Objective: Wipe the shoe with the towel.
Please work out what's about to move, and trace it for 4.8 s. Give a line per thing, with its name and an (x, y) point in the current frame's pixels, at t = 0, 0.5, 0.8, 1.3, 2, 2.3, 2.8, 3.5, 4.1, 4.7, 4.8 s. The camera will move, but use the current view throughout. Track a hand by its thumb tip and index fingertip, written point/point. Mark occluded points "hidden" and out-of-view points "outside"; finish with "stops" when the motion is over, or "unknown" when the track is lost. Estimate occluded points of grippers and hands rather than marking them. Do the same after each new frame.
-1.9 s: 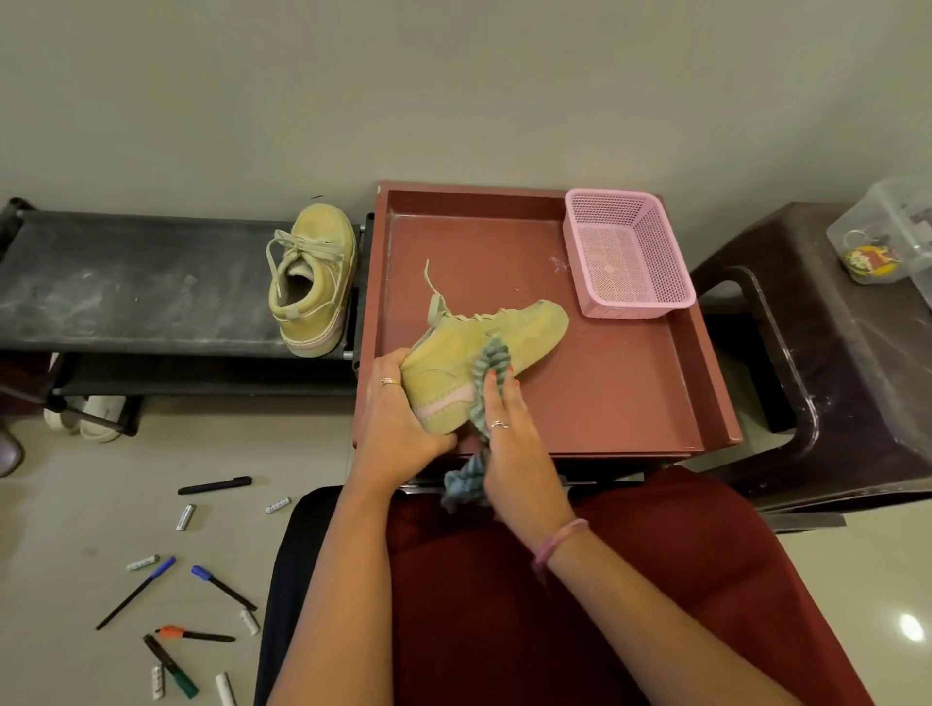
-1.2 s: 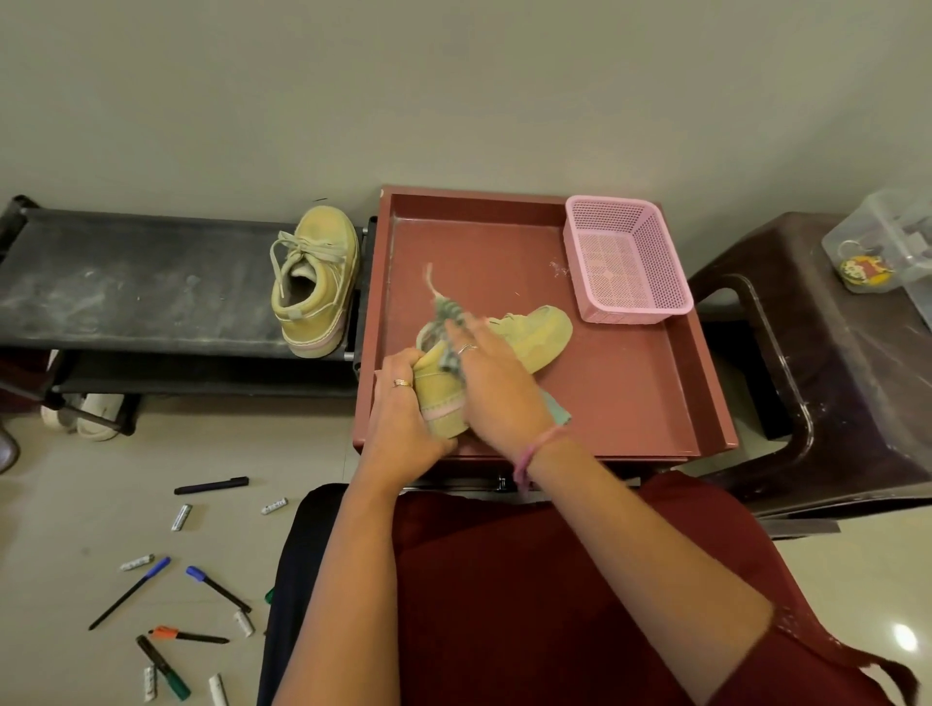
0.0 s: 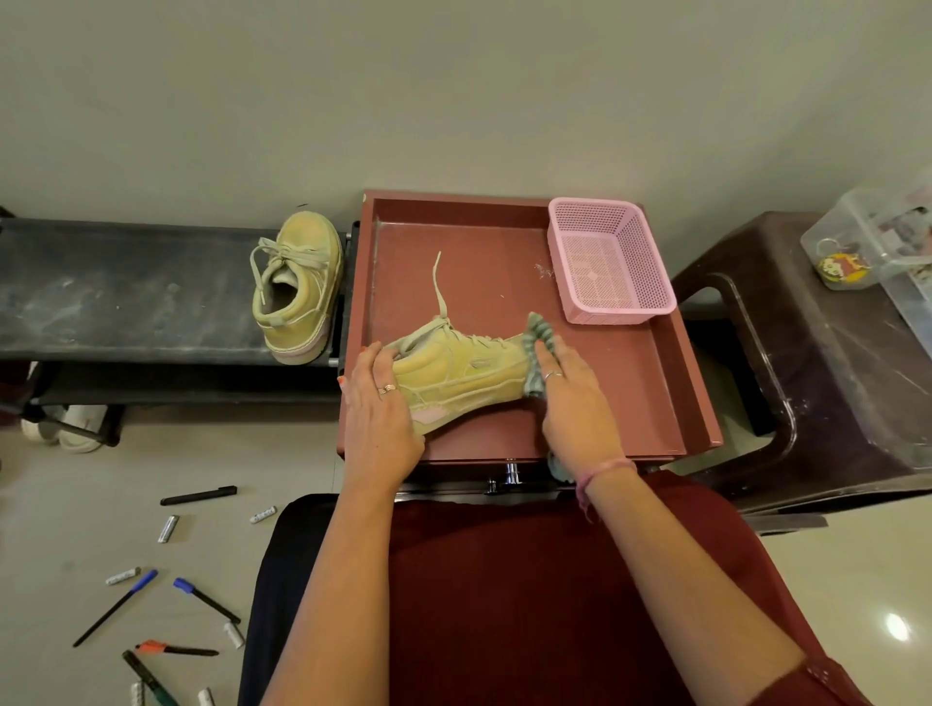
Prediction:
green striped towel: (536, 360) (534, 365) (511, 405) (557, 388) (533, 397) (544, 390) (527, 410) (548, 409) (538, 408) (598, 414) (552, 392)
left hand: (405, 422)/(389, 347) (393, 415)/(384, 348) (474, 423)/(409, 349) (448, 380)/(409, 361) (438, 381)/(408, 365) (437, 379)/(408, 362) (437, 378)/(408, 361) (438, 387)/(413, 362) stops
right hand: (565, 393)/(545, 334) (556, 399)/(542, 339) (544, 432)/(522, 375) (559, 385)/(543, 351) (553, 419)/(520, 376) (551, 445)/(529, 379) (523, 473)/(541, 402) (530, 426)/(509, 378) (498, 462)/(525, 395) (590, 428)/(603, 380) (559, 425)/(563, 369)

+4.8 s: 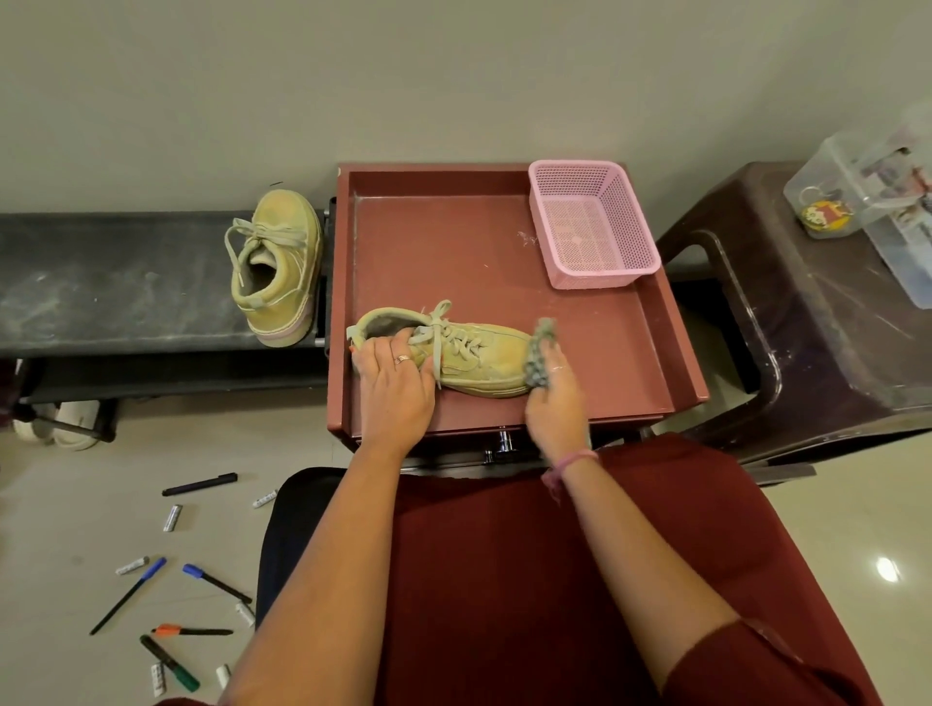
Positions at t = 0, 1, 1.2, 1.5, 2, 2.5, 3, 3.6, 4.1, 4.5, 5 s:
yellow sneaker: (450, 355) (452, 357) (451, 355) (453, 356) (443, 360) (446, 340) (455, 366) (450, 344) (439, 344) (428, 348) (418, 354)
green striped towel: (539, 357) (550, 367) (554, 363) (539, 357) (543, 377) (535, 429) (564, 404) (432, 389) (430, 348) (462, 309) (425, 313)
left hand: (426, 359)/(400, 337) (420, 361)/(406, 336) (420, 360)/(405, 335) (425, 364)/(405, 333) (511, 396)/(462, 399) (503, 376)/(450, 362) (431, 419)/(435, 415) (432, 407)/(424, 383) (427, 400)/(419, 390) (424, 399)/(411, 391) (417, 392)/(406, 389)
right hand: (547, 389)/(549, 334) (533, 383)/(495, 331) (550, 383)/(527, 316) (536, 395)/(524, 318) (515, 417)/(519, 337) (528, 429)/(519, 355) (562, 364)/(555, 337) (446, 434)/(422, 385) (478, 362)/(439, 339) (484, 321)/(447, 295) (463, 321)/(423, 305)

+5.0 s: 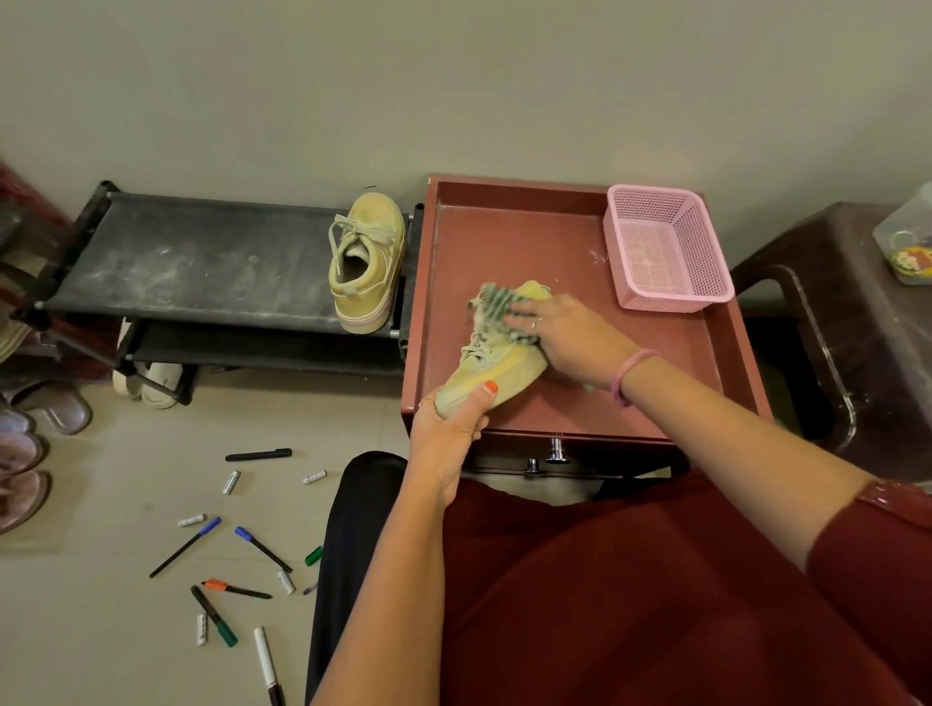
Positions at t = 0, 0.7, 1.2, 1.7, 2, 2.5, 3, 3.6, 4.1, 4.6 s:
yellow sneaker: (495, 352) (498, 346) (495, 346) (498, 340) (495, 346) (509, 339) (501, 352) (495, 344) (497, 344) (506, 333)
green striped towel: (502, 316) (513, 321) (540, 327) (507, 345) (545, 314) (491, 355) (522, 293) (539, 326) (526, 330) (485, 372)
left hand: (492, 386)/(478, 383) (478, 383)/(474, 380) (476, 384)/(471, 382) (475, 384)/(474, 384) (476, 383)/(470, 383) (487, 390)/(471, 384) (489, 392)/(466, 380) (472, 384)/(467, 382) stops
right hand: (538, 326)/(500, 308) (544, 367)/(517, 313) (579, 351)/(552, 292) (547, 382)/(536, 318) (567, 356)/(550, 297) (543, 385)/(501, 364) (550, 309)/(525, 278) (556, 376)/(544, 319) (561, 365)/(543, 310) (520, 411)/(488, 368)

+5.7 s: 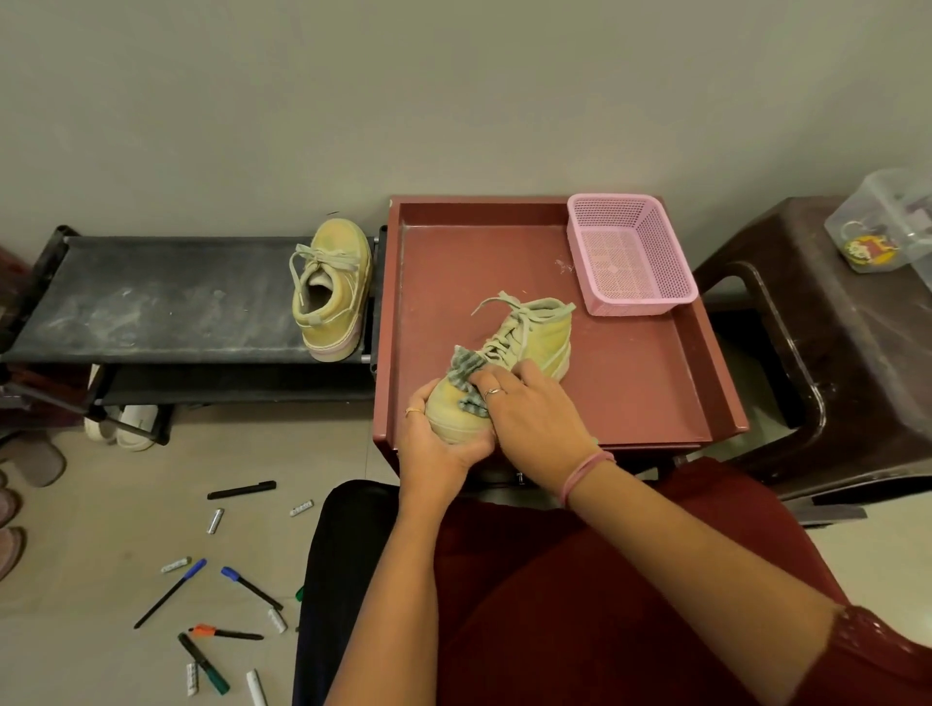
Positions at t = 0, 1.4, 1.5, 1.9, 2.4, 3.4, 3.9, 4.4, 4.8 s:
yellow sneaker: (510, 357) (526, 364) (526, 362) (529, 361) (523, 365) (482, 355) (476, 354) (475, 340) (491, 352)
green striped towel: (470, 380) (481, 418) (511, 420) (458, 407) (519, 445) (530, 360) (569, 380) (562, 299) (508, 332)
left hand: (497, 436)/(449, 384) (527, 455)/(457, 374) (527, 453)/(458, 375) (499, 425)/(488, 402) (514, 444)/(459, 384) (448, 394)/(435, 393) (429, 381)/(420, 389) (409, 378)/(411, 366) (433, 381)/(421, 369)
right hand: (498, 400)/(476, 382) (522, 424)/(470, 382) (544, 409)/(488, 374) (485, 418)/(452, 397) (548, 421)/(494, 385) (549, 406)/(529, 342) (590, 370)/(570, 318) (589, 353)/(575, 292) (536, 382)/(519, 340)

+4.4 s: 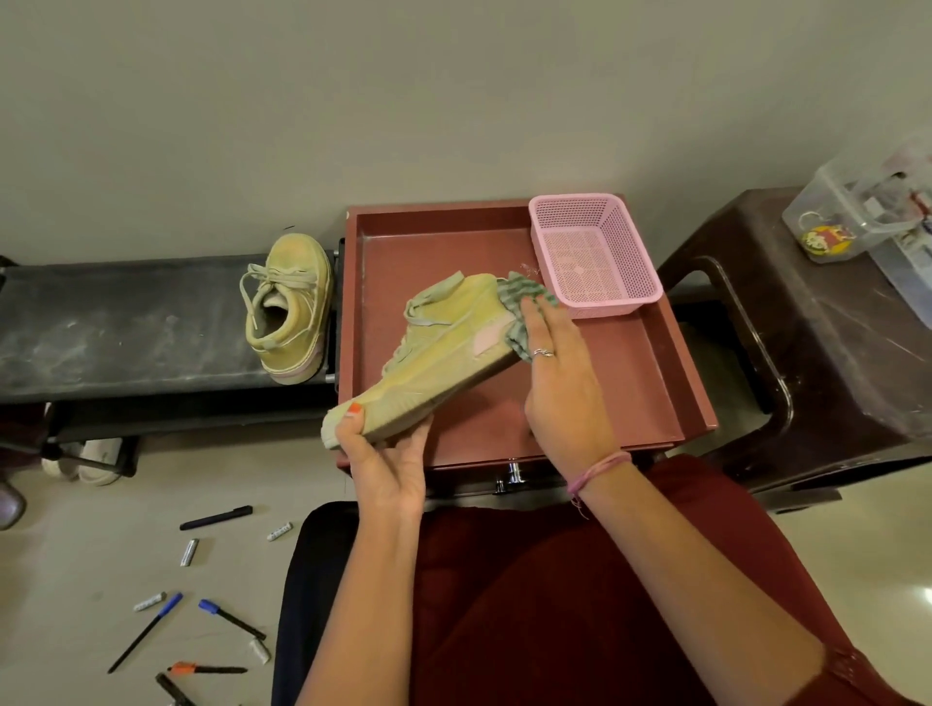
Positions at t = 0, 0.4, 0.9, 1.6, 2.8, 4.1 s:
yellow sneaker: (435, 357) (453, 368) (471, 375) (508, 358) (485, 384) (455, 374)
green striped towel: (520, 311) (467, 348) (571, 424) (586, 411) (548, 366) (500, 363)
left hand: (365, 404)/(373, 387) (390, 405)/(383, 389) (390, 399)/(401, 388) (469, 366)/(499, 376) (475, 386)/(506, 396) (432, 382)/(471, 381)
right hand: (551, 365)/(533, 303) (499, 398)/(479, 355) (576, 373)/(548, 335) (614, 390)/(592, 326) (568, 425)/(559, 353) (517, 405)/(495, 307)

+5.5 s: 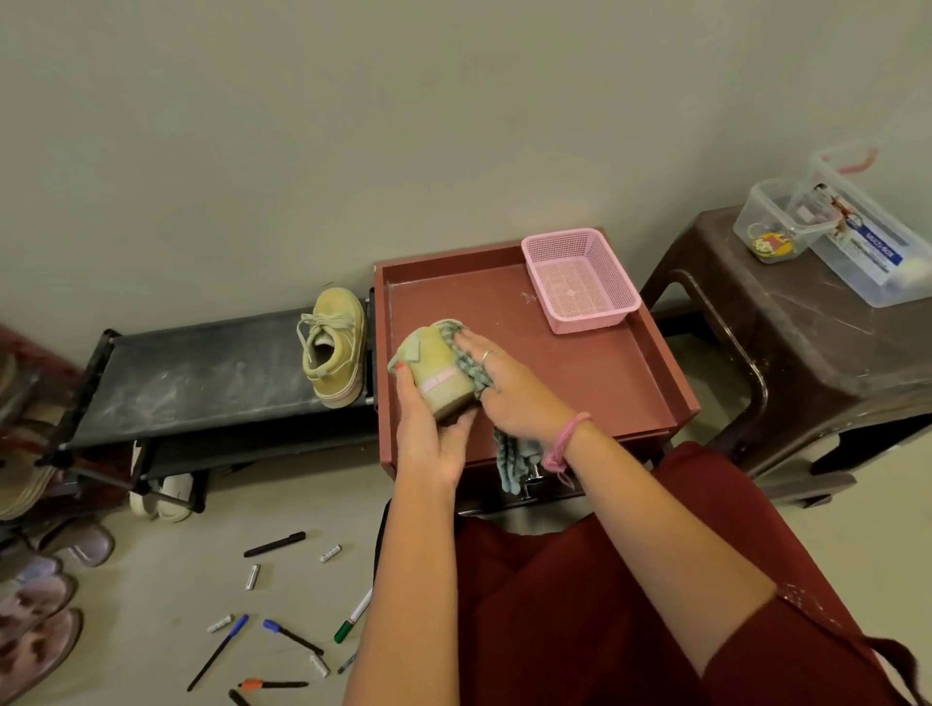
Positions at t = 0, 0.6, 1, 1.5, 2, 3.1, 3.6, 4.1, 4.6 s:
yellow sneaker: (437, 370) (418, 409) (423, 411) (437, 395) (437, 405) (440, 394) (448, 396) (454, 397) (461, 400)
green striped towel: (495, 408) (414, 409) (418, 408) (411, 409) (468, 423) (476, 455) (490, 405) (509, 383) (515, 383)
left hand: (415, 364)/(440, 362) (396, 416)/(417, 409) (398, 429)/(417, 419) (429, 428)/(425, 410) (431, 427)/(433, 409) (440, 416)/(434, 408) (459, 423)/(439, 408) (469, 430)/(449, 410) (476, 438)/(447, 416)
right hand: (485, 390)/(456, 327) (458, 450)/(407, 390) (455, 440)/(406, 388) (445, 445)/(402, 421) (497, 437)/(449, 377) (479, 415)/(459, 388) (494, 387)/(484, 370) (522, 361)/(506, 355) (517, 350)/(503, 338)

